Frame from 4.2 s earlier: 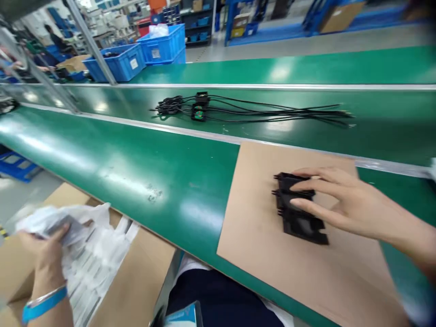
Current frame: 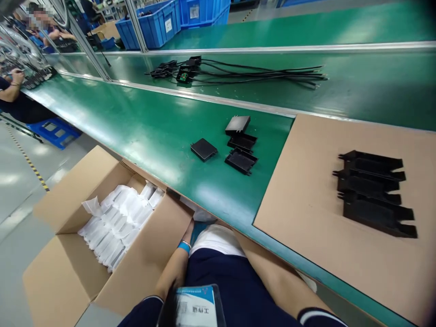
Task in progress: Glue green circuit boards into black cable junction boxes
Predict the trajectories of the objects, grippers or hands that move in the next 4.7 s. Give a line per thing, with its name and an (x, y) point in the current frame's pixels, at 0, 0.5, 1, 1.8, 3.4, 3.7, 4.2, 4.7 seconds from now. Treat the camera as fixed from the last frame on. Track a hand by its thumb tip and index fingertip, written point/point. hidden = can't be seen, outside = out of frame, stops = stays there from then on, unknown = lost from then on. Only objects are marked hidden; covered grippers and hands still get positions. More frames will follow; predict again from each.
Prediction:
black junction box shell: (371, 164) (371, 164) (371, 164) (371, 164) (414, 115) outside stops
black junction box shell: (238, 125) (238, 125) (238, 125) (260, 85) (395, 189) stops
black junction box shell: hidden hidden (263, 278) (378, 232) outside stops

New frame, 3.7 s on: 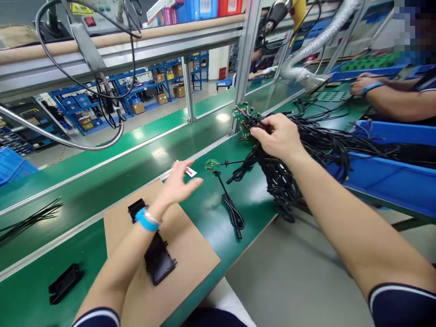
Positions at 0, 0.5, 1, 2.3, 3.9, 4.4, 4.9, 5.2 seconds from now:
green circuit board with cables: hidden hidden hidden hidden (158, 236) (162, 237) (133, 202) (137, 208)
green circuit board with cables: hidden hidden hidden hidden (162, 272) (173, 277) stops
green circuit board with cables: hidden hidden hidden hidden (158, 300) (170, 301) stops
green circuit board with cables: hidden hidden hidden (165, 168) outside outside stops
left hand: (200, 183)/(194, 164) (230, 188)/(227, 181) (291, 151)/(281, 122) (265, 217)/(277, 172) outside/(113, 278) (128, 289)/(126, 284) (108, 247)/(107, 256) (103, 237)/(107, 232)

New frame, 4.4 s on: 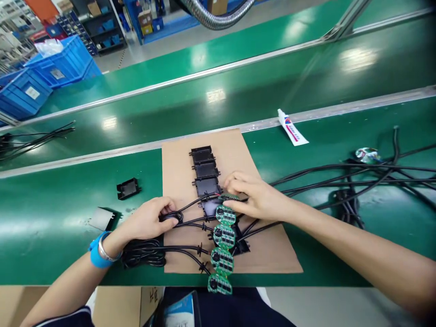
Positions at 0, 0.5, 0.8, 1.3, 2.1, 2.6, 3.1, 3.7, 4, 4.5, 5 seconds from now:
green circuit board with cables: (230, 197) (207, 139) (199, 148) (201, 153) stops
green circuit board with cables: (225, 215) (225, 215) (225, 215) (225, 215) (212, 167) (208, 168) stops
green circuit board with cables: (224, 236) (224, 236) (224, 236) (224, 236) (224, 236) (224, 236) (226, 234) (211, 188) stops
green circuit board with cables: (222, 261) (222, 261) (222, 261) (222, 261) (222, 261) (222, 261) (222, 261) (222, 261) (222, 261) (221, 257) (224, 206)
left hand: (176, 220)/(174, 214) (167, 179)/(162, 185) (156, 162)/(159, 159) (170, 176)/(168, 169) (168, 174)/(168, 173) (188, 212)/(186, 197) (193, 222)/(196, 219) (186, 188)/(184, 185) (204, 239)/(202, 218) (210, 265)/(207, 234) (200, 205)/(198, 204)
right hand: (227, 199)/(239, 197) (202, 141)/(212, 137) (216, 149)/(222, 143) (226, 160)/(227, 161) (223, 170)/(221, 166) (224, 210)/(227, 203) (223, 236)/(233, 232) (229, 178)/(231, 182) (231, 216)/(232, 213) (221, 257)/(225, 252) (242, 196)/(244, 199)

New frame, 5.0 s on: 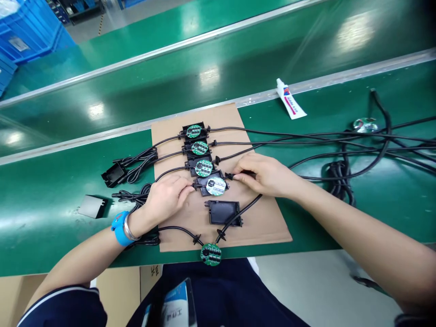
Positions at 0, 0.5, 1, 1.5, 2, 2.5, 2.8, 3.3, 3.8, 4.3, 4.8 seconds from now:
white glue tube: (290, 100) (290, 100) (290, 100) (290, 100) (290, 100) (279, 103) (221, 140) (184, 159) (195, 185) (210, 211) (200, 203)
black junction box shell: (224, 213) (224, 213) (234, 215) (218, 209) (211, 210) stops
green circuit board with cables: (211, 254) (211, 254) (228, 217) (221, 216) (209, 213) stops
left hand: (192, 188)/(190, 186) (193, 246)/(192, 235) (199, 205)/(199, 206) (190, 208)/(189, 209) (179, 215)/(181, 211) (201, 196)/(201, 189) (222, 165)/(219, 169) (189, 179)/(187, 193) (197, 194)/(198, 202) (206, 215)/(209, 225) (199, 205)/(203, 215)
right hand: (235, 175)/(236, 178) (247, 215)/(241, 211) (275, 208)/(278, 213) (272, 204)/(272, 209) (256, 196)/(251, 192) (272, 96)/(277, 104) (229, 123)/(232, 136) (188, 182)/(192, 194) (198, 192)/(202, 206) (207, 208)/(212, 225) (214, 212)/(204, 212)

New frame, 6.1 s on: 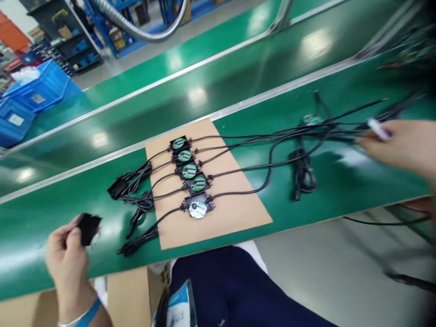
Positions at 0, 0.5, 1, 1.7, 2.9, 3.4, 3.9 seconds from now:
white glue tube: hidden hidden (374, 126) outside hidden (332, 179) (306, 192)
black junction box shell: (89, 228) (214, 231) (209, 221) stops
green circuit board with cables: (313, 120) (313, 120) (313, 120) hidden hidden (215, 220) (209, 228)
left hand: (77, 229)/(76, 230) (203, 227)/(210, 225) (218, 224)/(220, 220) (290, 128)/(285, 121) (261, 140)/(244, 155) (156, 246)/(171, 237) (180, 245)/(184, 232)

